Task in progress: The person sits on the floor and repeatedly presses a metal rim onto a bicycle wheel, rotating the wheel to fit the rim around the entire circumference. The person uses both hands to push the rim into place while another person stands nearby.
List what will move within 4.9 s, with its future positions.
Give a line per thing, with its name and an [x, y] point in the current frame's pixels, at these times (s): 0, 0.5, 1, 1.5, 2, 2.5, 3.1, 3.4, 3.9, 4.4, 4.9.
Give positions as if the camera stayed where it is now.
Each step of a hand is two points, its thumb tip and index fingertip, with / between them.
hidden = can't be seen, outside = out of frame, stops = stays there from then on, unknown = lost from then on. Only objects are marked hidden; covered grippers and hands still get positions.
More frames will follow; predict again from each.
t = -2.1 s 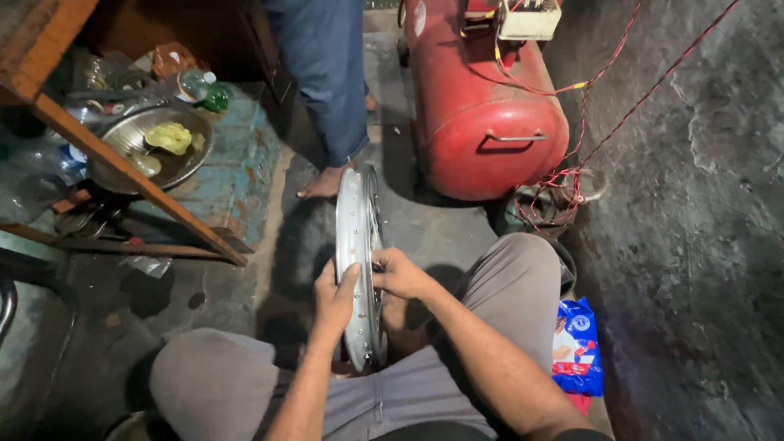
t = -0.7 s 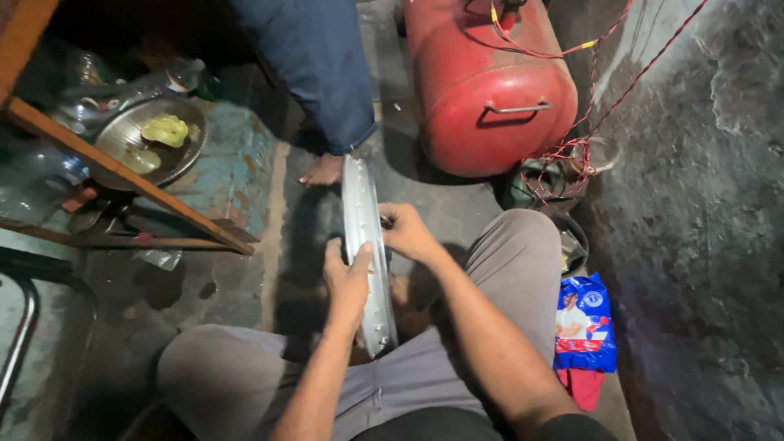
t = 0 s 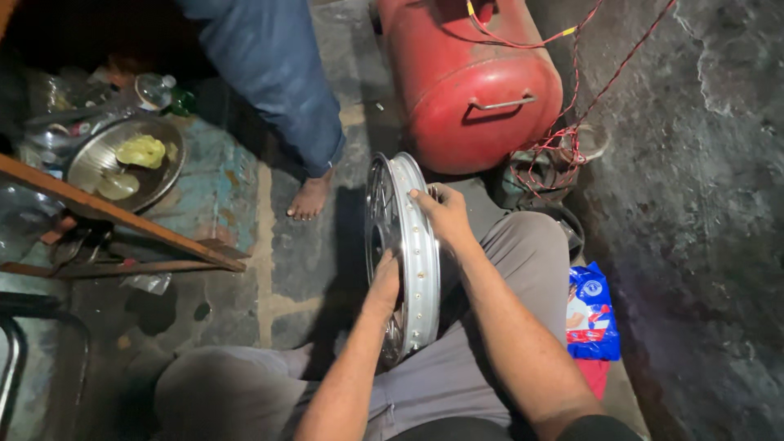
left hand: [408, 255]/[417, 244] [404, 254]/[413, 245] [408, 270]/[418, 246] [411, 271]/[417, 248] [398, 264]/[413, 252] [403, 301]/[402, 295] [382, 249]/[397, 249] [400, 273]/[407, 248] [397, 267]/[409, 257] [391, 274]/[406, 263] [409, 274]/[407, 261]
right hand: [414, 194]/[417, 202] [412, 195]/[415, 202] [414, 191]/[416, 200] [413, 193]/[414, 200] [406, 198]/[407, 200] [401, 203]/[402, 204] [398, 205]/[397, 208] stops

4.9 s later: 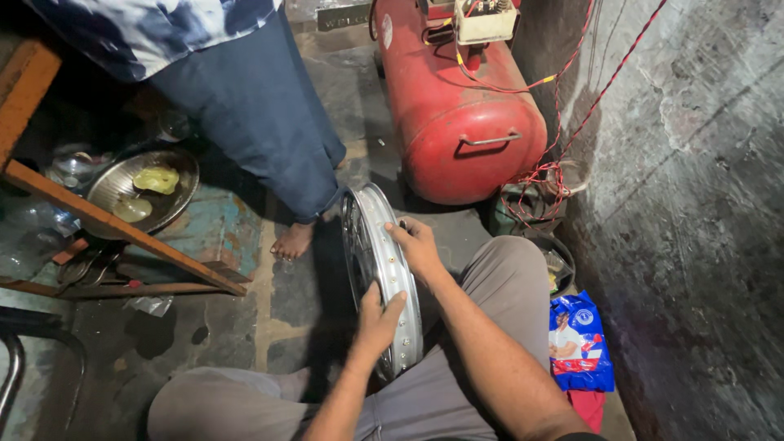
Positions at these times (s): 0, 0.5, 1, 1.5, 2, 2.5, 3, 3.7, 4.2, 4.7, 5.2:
silver spoked wheel: [381, 279] [382, 279] [372, 281] [352, 290] [350, 294] [351, 292] [350, 291] [359, 292] [396, 281] stops
left hand: [400, 294]/[399, 283] [400, 297]/[398, 291] [377, 286]/[377, 275] [349, 279]/[340, 273] [343, 271]/[341, 266] [344, 272]/[346, 265] [342, 300]/[336, 292] [357, 283]/[366, 285] [386, 276]/[389, 262] [409, 262]/[417, 255] [403, 260]/[412, 251]
right hand: [389, 227]/[389, 235] [388, 227]/[390, 240] [384, 221]/[373, 232] [359, 283]/[354, 275] [351, 294]/[345, 282] [351, 296]/[345, 285] [346, 296]/[340, 280] [357, 265]/[355, 253] [422, 226]/[425, 226] [416, 220]/[424, 229] [414, 220]/[419, 232]

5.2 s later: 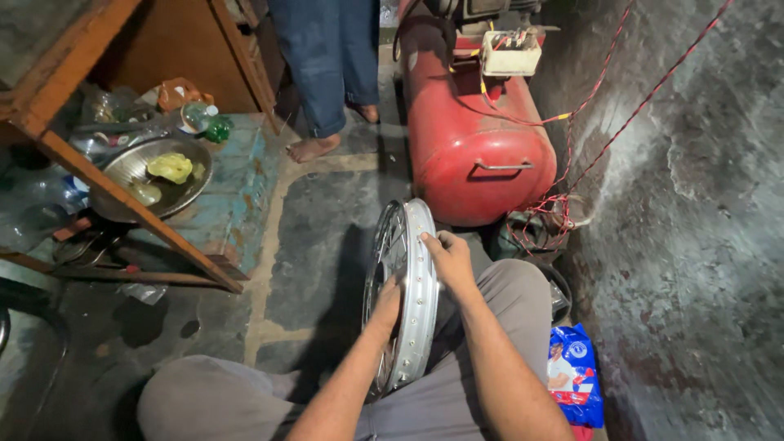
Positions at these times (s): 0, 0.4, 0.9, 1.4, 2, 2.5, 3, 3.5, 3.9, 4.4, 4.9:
silver spoked wheel: [401, 294] [393, 296] [367, 296] [347, 297] [344, 297] [347, 298] stops
left hand: [411, 274]/[419, 266] [399, 289]/[405, 271] [366, 282]/[361, 274] [343, 281]/[347, 274] [339, 282]/[342, 274] [343, 300]/[343, 295] [344, 275]/[350, 272] [343, 278]/[347, 273] [342, 279]/[345, 271] [345, 286]/[339, 280] [344, 301]/[335, 294]
right hand: [425, 236]/[428, 249] [407, 247]/[405, 251] [390, 261]/[385, 262] [348, 285]/[345, 271] [344, 285]/[341, 272] [361, 310]/[355, 294] [351, 290]/[347, 282] [349, 291]/[345, 283] [345, 293]/[339, 281] [346, 289]/[340, 278] [356, 309]/[346, 294]

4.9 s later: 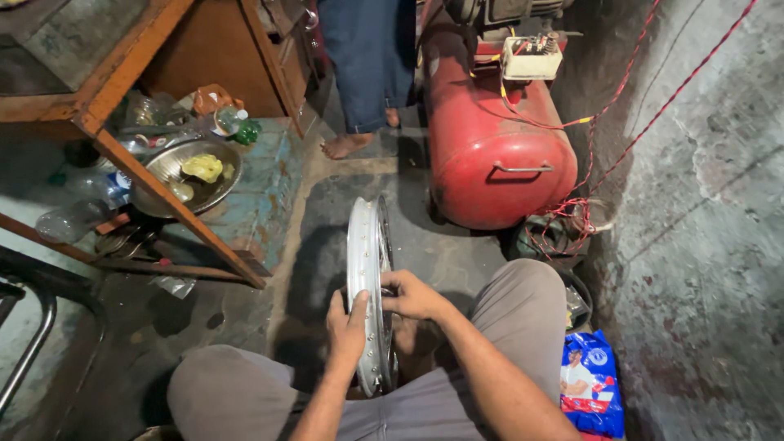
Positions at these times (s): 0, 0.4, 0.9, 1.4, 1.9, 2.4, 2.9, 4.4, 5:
silver spoked wheel: [370, 294] [372, 294] [370, 299] [367, 293] [364, 283] [367, 295] [405, 284] stops
left hand: [363, 295]/[355, 290] [363, 320]/[374, 319] [366, 321]/[375, 324] [367, 320]/[370, 319] [365, 309]/[355, 296] [345, 299]/[369, 299] [402, 255]/[420, 257] [417, 281]/[429, 280] [418, 278]/[430, 277]
right hand: [375, 304]/[365, 289] [369, 295]/[363, 286] [367, 297]/[359, 282] [368, 293]/[362, 279] [372, 295]/[365, 277] [366, 281]/[369, 278] [427, 233]/[427, 246] stops

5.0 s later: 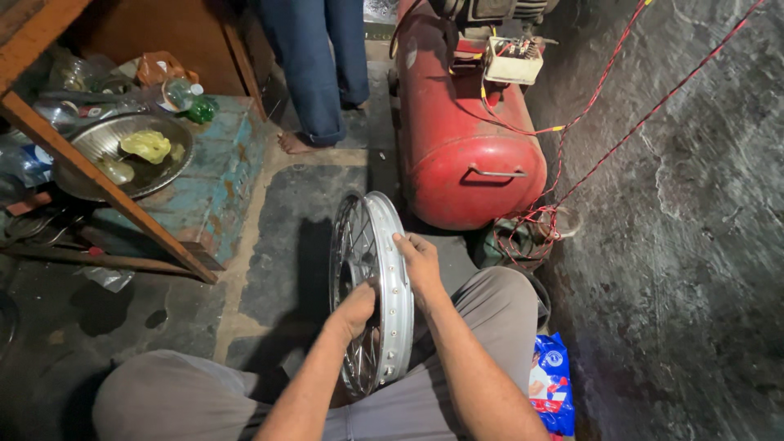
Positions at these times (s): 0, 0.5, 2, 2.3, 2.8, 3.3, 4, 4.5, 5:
silver spoked wheel: [372, 292] [376, 292] [343, 284] [315, 275] [330, 306] [333, 307] [332, 306] [374, 294] [380, 294]
left hand: [387, 283]/[399, 282] [386, 318]/[398, 306] [345, 280]/[347, 280] [307, 258]/[309, 258] [325, 272]/[328, 264] [327, 278]/[327, 271] [328, 296]/[319, 292] [375, 281]/[395, 282] [397, 293]/[408, 283]
right hand: [397, 235]/[394, 250] [405, 229]/[403, 242] [359, 301]/[367, 297] [336, 350]/[349, 337] [362, 282]/[352, 283] [326, 288]/[321, 275] [330, 292]/[323, 275] [406, 229]/[404, 231] [415, 230]/[417, 233]

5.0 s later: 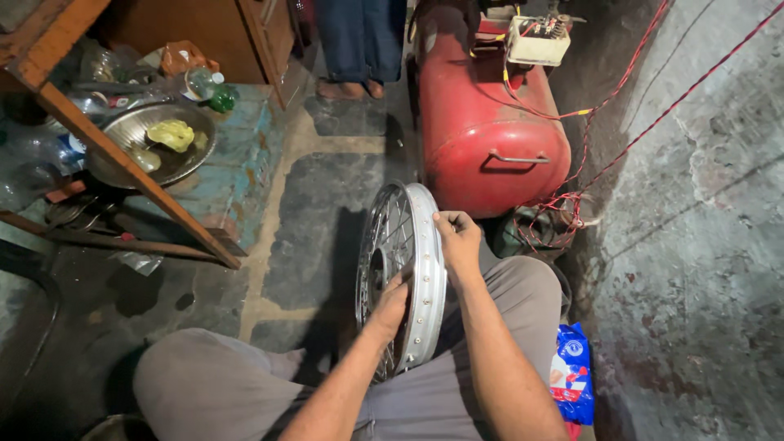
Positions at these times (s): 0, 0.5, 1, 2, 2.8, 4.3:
silver spoked wheel: [401, 278] [400, 279] [401, 276] [399, 278] [399, 277] [339, 257]
left hand: [418, 277]/[429, 268] [415, 277]/[425, 272] [415, 292]/[421, 282] [402, 302]/[411, 281] [400, 323]/[416, 313] [332, 244]/[336, 248]
right hand: [436, 215]/[438, 218] [432, 216]/[433, 220] [433, 215]/[433, 218] [432, 215]/[431, 219] [432, 215]/[431, 219] [359, 344]/[363, 331]

